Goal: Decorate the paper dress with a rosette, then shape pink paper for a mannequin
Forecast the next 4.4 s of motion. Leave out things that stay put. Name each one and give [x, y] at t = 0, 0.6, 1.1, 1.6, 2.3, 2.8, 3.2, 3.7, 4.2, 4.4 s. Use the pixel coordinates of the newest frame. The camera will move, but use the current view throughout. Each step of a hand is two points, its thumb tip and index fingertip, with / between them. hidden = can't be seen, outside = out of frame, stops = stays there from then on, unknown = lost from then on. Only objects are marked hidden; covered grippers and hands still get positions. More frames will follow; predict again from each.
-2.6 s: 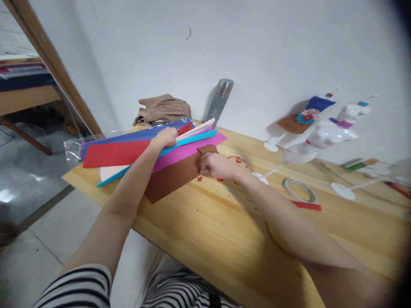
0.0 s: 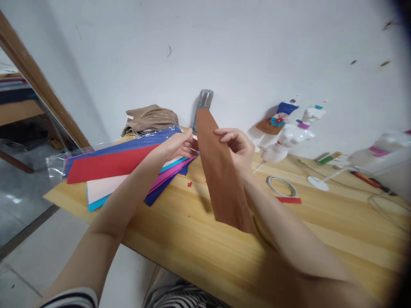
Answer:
brown paper sheet: [222, 175] [171, 125] [166, 143] [146, 159] [156, 160] [170, 160] stops
bright pink paper sheet: [171, 172] [171, 172] hidden hidden [176, 147] [199, 191] [231, 192] [259, 196] [270, 205] [270, 198]
stack of pale pink and turquoise paper sheets: [119, 187] [119, 187] [119, 187] [141, 171] [124, 182] [108, 192] stops
left hand: [193, 129]/[200, 147] [174, 112]/[179, 110] [169, 144]/[167, 143] [169, 155]/[170, 153] unknown
right hand: [216, 142]/[222, 144] [216, 148]/[213, 143] unknown

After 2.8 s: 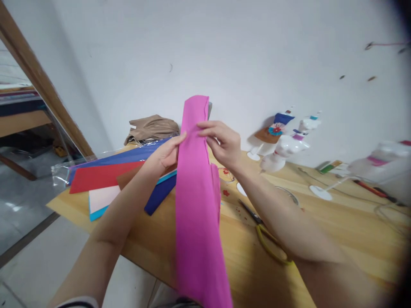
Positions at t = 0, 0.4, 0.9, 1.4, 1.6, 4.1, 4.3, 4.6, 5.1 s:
bright pink paper sheet: [198, 201] [227, 203] [253, 207] [262, 216] [262, 208] [150, 130] [190, 188] [210, 193] [212, 188]
scissors with yellow and red handles: [261, 228] [261, 228] [261, 228] [261, 228] [261, 228] [261, 228] [263, 228] [270, 225] [286, 238]
left hand: [193, 134]/[200, 141] [219, 156]/[219, 149] [232, 160]/[227, 158] [247, 154]/[248, 159] [261, 170]/[249, 162] [164, 106]/[166, 103] [205, 178]/[208, 168] [217, 191]/[216, 190] [218, 173]/[227, 167]
right hand: [204, 134]/[198, 140] [240, 148]/[233, 135] [256, 145]/[246, 143] [242, 162]/[239, 165] [238, 165]/[239, 166] [270, 217]/[284, 225] [282, 245]/[270, 234] [275, 236]/[278, 232] [293, 263]/[257, 230]

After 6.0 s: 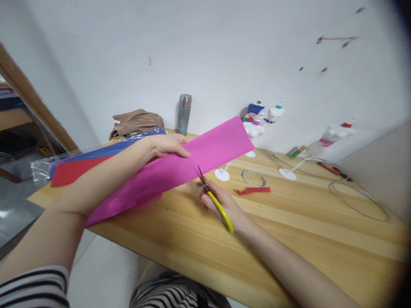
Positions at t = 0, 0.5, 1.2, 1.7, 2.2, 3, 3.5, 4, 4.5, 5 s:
bright pink paper sheet: [173, 171] [179, 169] [176, 164] [187, 176] [187, 178] [188, 181] stops
scissors with yellow and red handles: [211, 195] [212, 194] [215, 177] [233, 172] [234, 176] [237, 176] [238, 177] stops
left hand: [192, 161]/[198, 156] [193, 161]/[199, 156] [193, 147]/[197, 142] [203, 152]/[207, 142] unknown
right hand: [197, 195]/[196, 188] [200, 194]/[197, 189] [200, 177]/[201, 178] [217, 172]/[226, 179] [219, 177]/[230, 182] [225, 179]/[233, 183] [227, 179]/[229, 181] [230, 178]/[232, 181] stops

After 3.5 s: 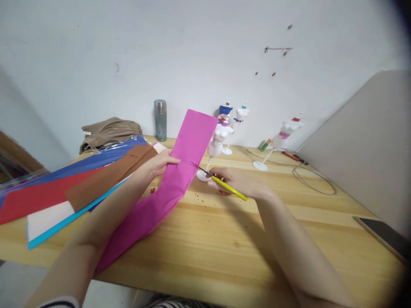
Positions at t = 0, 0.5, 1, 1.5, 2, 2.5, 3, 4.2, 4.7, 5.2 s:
bright pink paper sheet: [170, 188] [170, 188] [171, 190] [171, 190] [171, 188] [175, 184] [174, 184] [170, 189] [165, 183] [176, 178]
scissors with yellow and red handles: [216, 179] [218, 179] [216, 178] [217, 177] [217, 177] [218, 178] [217, 177] [221, 179] [220, 200] [211, 198]
left hand: [182, 165]/[187, 157] [182, 165]/[187, 157] [184, 167]/[189, 158] [185, 166]/[189, 158] [184, 167]/[188, 159] [186, 158]/[188, 158] [186, 161]/[188, 157] [186, 157]/[187, 155] [172, 142]/[172, 140] [188, 153]/[190, 149]
right hand: [205, 183]/[208, 184] [208, 181]/[212, 183] [207, 183]/[213, 184] [206, 181]/[212, 182] [206, 180]/[211, 182] [204, 182]/[213, 183] [202, 180]/[213, 181] [210, 183]/[214, 183] [225, 206]/[219, 200] [207, 181]/[198, 167]

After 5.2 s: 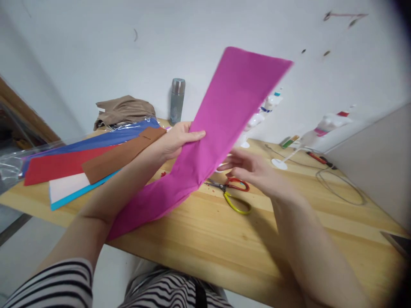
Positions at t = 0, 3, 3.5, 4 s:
bright pink paper sheet: [193, 163] [190, 195] [191, 197] [194, 191]
left hand: [210, 137]/[210, 134] [175, 190]/[176, 190] [179, 193]/[174, 201] [189, 162]/[184, 168]
right hand: [230, 169]/[217, 154] [223, 209]/[224, 206] [225, 222]/[222, 216] [245, 177]/[247, 184]

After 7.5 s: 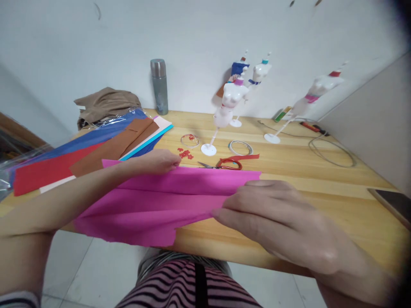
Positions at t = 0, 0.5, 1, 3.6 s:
bright pink paper sheet: [170, 198] [197, 183] [193, 180] [191, 199]
left hand: [173, 165]/[171, 174] [188, 183]/[184, 177] [172, 169]/[174, 163] [172, 180]/[170, 177]
right hand: [227, 216]/[219, 226] [224, 156]/[212, 157] [230, 157]/[213, 155] [235, 166]/[231, 170]

